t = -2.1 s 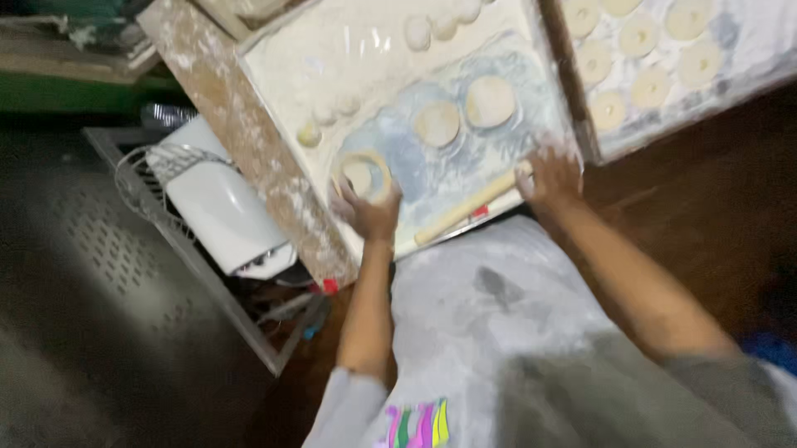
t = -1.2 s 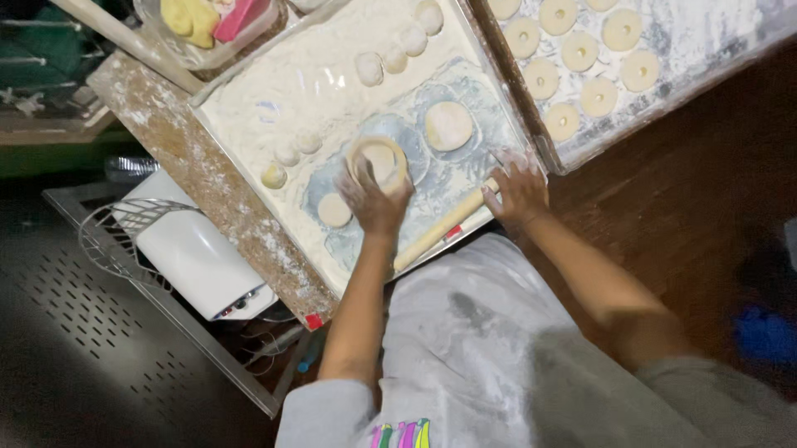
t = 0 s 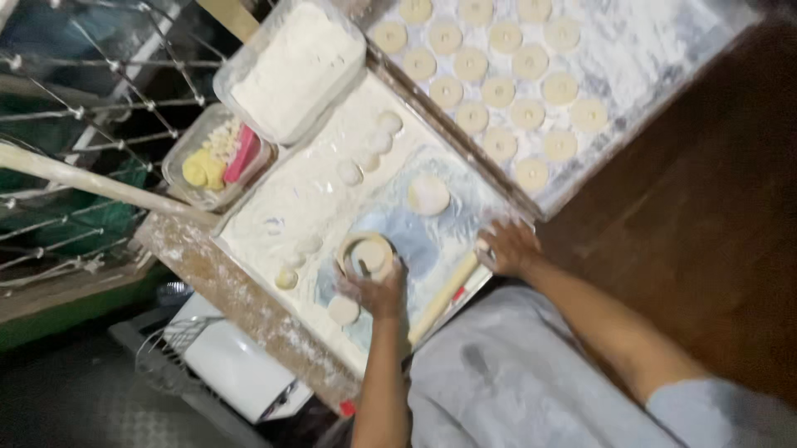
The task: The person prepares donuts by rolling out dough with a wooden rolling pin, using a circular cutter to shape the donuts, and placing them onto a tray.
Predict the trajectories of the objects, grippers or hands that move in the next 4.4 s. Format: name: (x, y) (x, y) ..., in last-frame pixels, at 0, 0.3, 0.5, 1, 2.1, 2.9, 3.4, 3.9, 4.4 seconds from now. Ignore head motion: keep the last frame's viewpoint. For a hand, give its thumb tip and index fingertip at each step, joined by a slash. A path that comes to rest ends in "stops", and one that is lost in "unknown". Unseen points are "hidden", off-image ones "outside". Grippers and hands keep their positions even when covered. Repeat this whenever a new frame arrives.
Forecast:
round ring cutter: (369, 256) (427, 208) (432, 229) (430, 177) (416, 175) (424, 184) (363, 267) (381, 232) (364, 274)
flat dough round: (370, 256) (376, 241) (376, 241) (376, 241) (376, 241) (376, 241) (350, 259) (373, 234) (391, 235)
flat dough round: (428, 194) (430, 204) (438, 224) (437, 167) (419, 162) (425, 177) stops
left hand: (401, 258)/(343, 259) (454, 219)/(418, 194) (456, 226)/(429, 195) (458, 214)/(445, 182) (462, 211)/(432, 183) (460, 226)/(427, 201) (389, 259)/(338, 258) (420, 263)/(374, 251) (383, 292)/(326, 299)
right hand: (474, 249)/(474, 230) (471, 252)/(474, 234) (473, 248)/(474, 228) (477, 262)/(480, 238) (489, 272)/(482, 256) (490, 272)/(487, 255) (477, 257)/(480, 245) (484, 263)/(482, 246) (461, 306)/(469, 299)

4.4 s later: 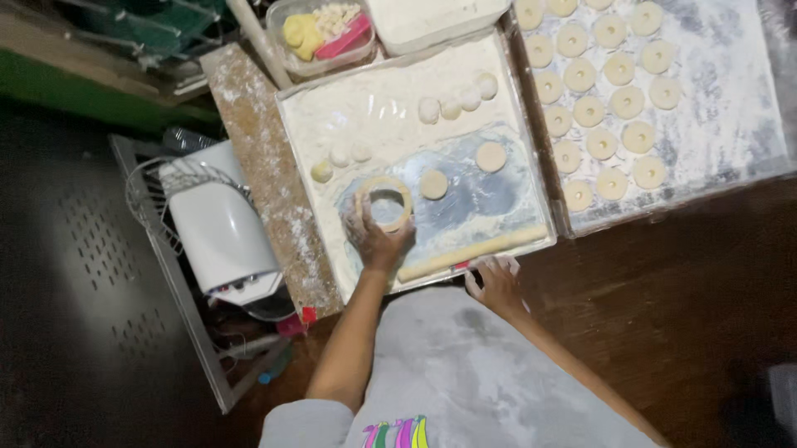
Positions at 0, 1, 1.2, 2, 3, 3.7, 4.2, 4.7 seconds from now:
round ring cutter: (385, 205) (363, 257) (362, 270) stops
small red hole cutter: (462, 265) (451, 254) (412, 234) (376, 209) (364, 194) (425, 187) (468, 169) (477, 161)
left hand: (415, 219)/(369, 195) (385, 271)/(346, 240) (400, 242)/(397, 230) (380, 200)/(384, 198) (371, 185)/(378, 184) (446, 177)/(448, 180) (495, 154)/(497, 156) (512, 147)/(512, 149)
right hand: (468, 268)/(477, 266) (439, 256)/(438, 253) (417, 226)/(407, 227) (464, 222)/(464, 219) (493, 216)/(503, 219) (500, 215)/(509, 218) (505, 216)/(512, 216) (507, 214)/(514, 215)

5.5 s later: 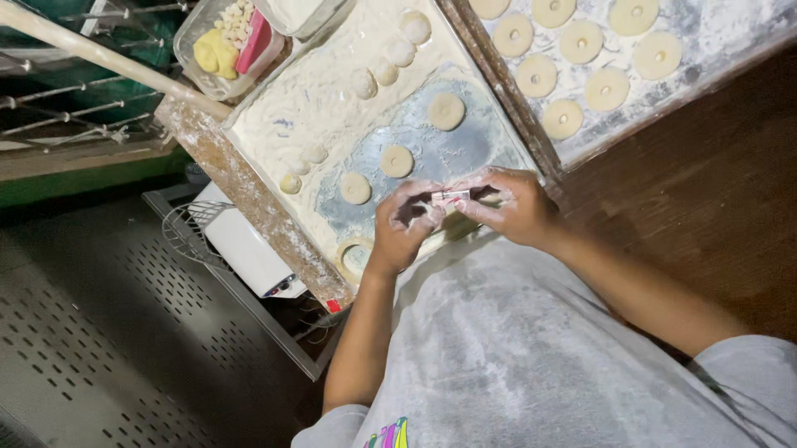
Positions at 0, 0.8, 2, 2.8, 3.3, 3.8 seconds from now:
small red hole cutter: (451, 197) (481, 165) (478, 182) stops
left hand: (438, 207)/(439, 182) (470, 177)/(469, 171) (481, 193)/(470, 195) (477, 183)/(472, 173) (479, 187)/(480, 181) (480, 190)/(480, 180)
right hand: (459, 203)/(461, 188) (477, 176)/(479, 158) (481, 185)/(482, 177) (480, 179)/(480, 173) (480, 180)/(481, 177) (482, 180)/(486, 178)

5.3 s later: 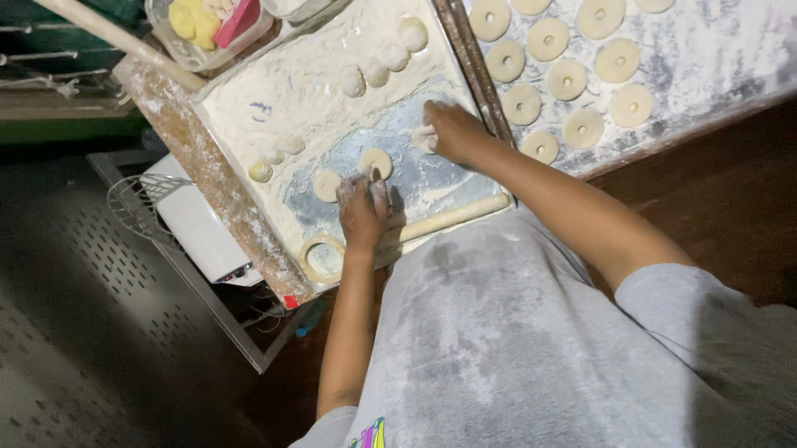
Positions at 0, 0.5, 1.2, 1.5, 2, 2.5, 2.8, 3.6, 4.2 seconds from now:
flat dough round: (326, 185) (326, 185) (326, 185) (326, 185) (326, 185) (326, 185) (326, 185) (334, 197) (294, 219)
flat dough round: (375, 164) (390, 174) (363, 174) (370, 176) (496, 138) (675, 78) (673, 85) (680, 83) (680, 83)
flat dough round: (427, 136) (441, 161) (676, 31) (662, 41) (666, 35) stops
tiny dough scrap: hidden hidden (440, 174) (440, 174) (440, 174) (440, 174) (440, 174) (420, 159) hidden
tiny dough scrap: hidden hidden hidden hidden (366, 167) (366, 167) (366, 167) (366, 167) (341, 174)
left hand: (381, 187)/(372, 178) (388, 185)/(379, 176) (357, 177)/(357, 157) (364, 179)/(367, 161) (452, 150)/(457, 116) (393, 180)/(402, 156) (368, 186)/(368, 167) (343, 201)/(332, 201) (265, 237)/(278, 220)
right hand: (433, 147)/(430, 125) (451, 159)/(446, 147) (662, 44)/(706, 12) (653, 60)/(672, 23) (535, 96)/(488, 112) (696, 71)/(702, 63) (663, 112)/(681, 72) (421, 178)/(412, 173) (354, 198)/(339, 188)

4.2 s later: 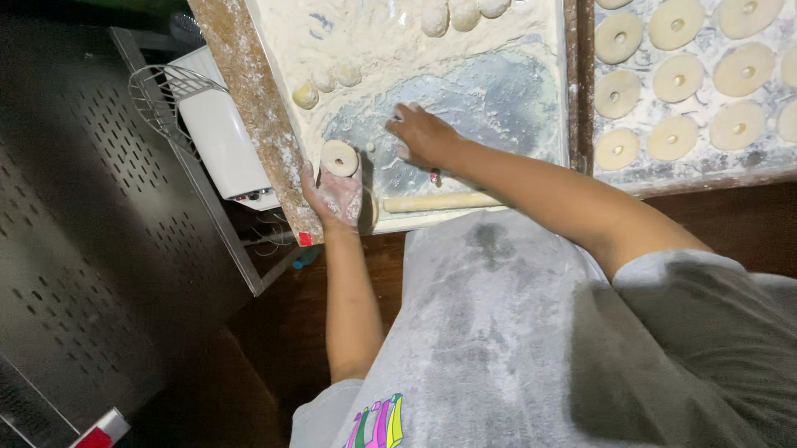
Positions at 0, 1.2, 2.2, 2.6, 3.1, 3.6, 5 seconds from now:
flat dough round: (339, 158) (466, 80) outside outside outside outside outside
floured dough ball: (433, 19) (433, 19) (433, 19) (430, 19) (398, 21) (398, 42) (438, 31)
floured dough ball: (463, 14) (463, 14) (463, 14) (464, 17) (454, 1) (449, 41) (460, 96)
left hand: (304, 169)/(319, 153) (446, 95)/(428, 55) (419, 75)/(410, 56) (450, 33)/outside (409, 19)/(405, 11) (396, 50)/(392, 18) (436, 36)/(435, 12)
right hand: (406, 150)/(394, 135) (476, 39)/(447, 55) outside (482, 8)/outside outside (442, 52)/(425, 37) (452, 111)/(447, 78)

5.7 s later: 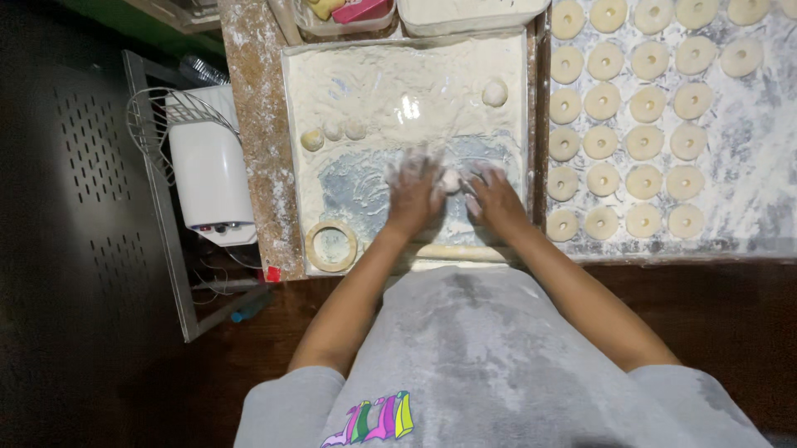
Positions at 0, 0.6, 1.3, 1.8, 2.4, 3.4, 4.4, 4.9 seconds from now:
wooden rolling pin: (458, 253) (458, 253) (458, 253) (458, 253) (458, 253) (458, 253) (458, 253) (433, 228)
floured dough ball: (417, 178) (357, 181) (359, 179) (359, 179) (359, 179) (358, 177) (366, 179) (366, 179)
floured dough ball: (450, 180) (401, 187) (393, 183) (403, 185) (412, 179) stops
floured dough ball: (479, 182) (484, 179) (456, 188) (452, 184) (450, 180) stops
left hand: (445, 194)/(447, 159) (364, 199)/(369, 177) (399, 194)/(410, 177) (407, 197)/(418, 178) (423, 201)/(427, 169) (362, 195)/(359, 157) (371, 212)/(366, 179) (379, 243)/(371, 228)
right hand: (468, 201)/(466, 180) (406, 202)/(400, 183) (457, 205)/(456, 182) (451, 194)/(451, 177) (444, 199)/(442, 169) (452, 187)/(451, 169) (459, 220)/(466, 190) (469, 231)/(481, 225)

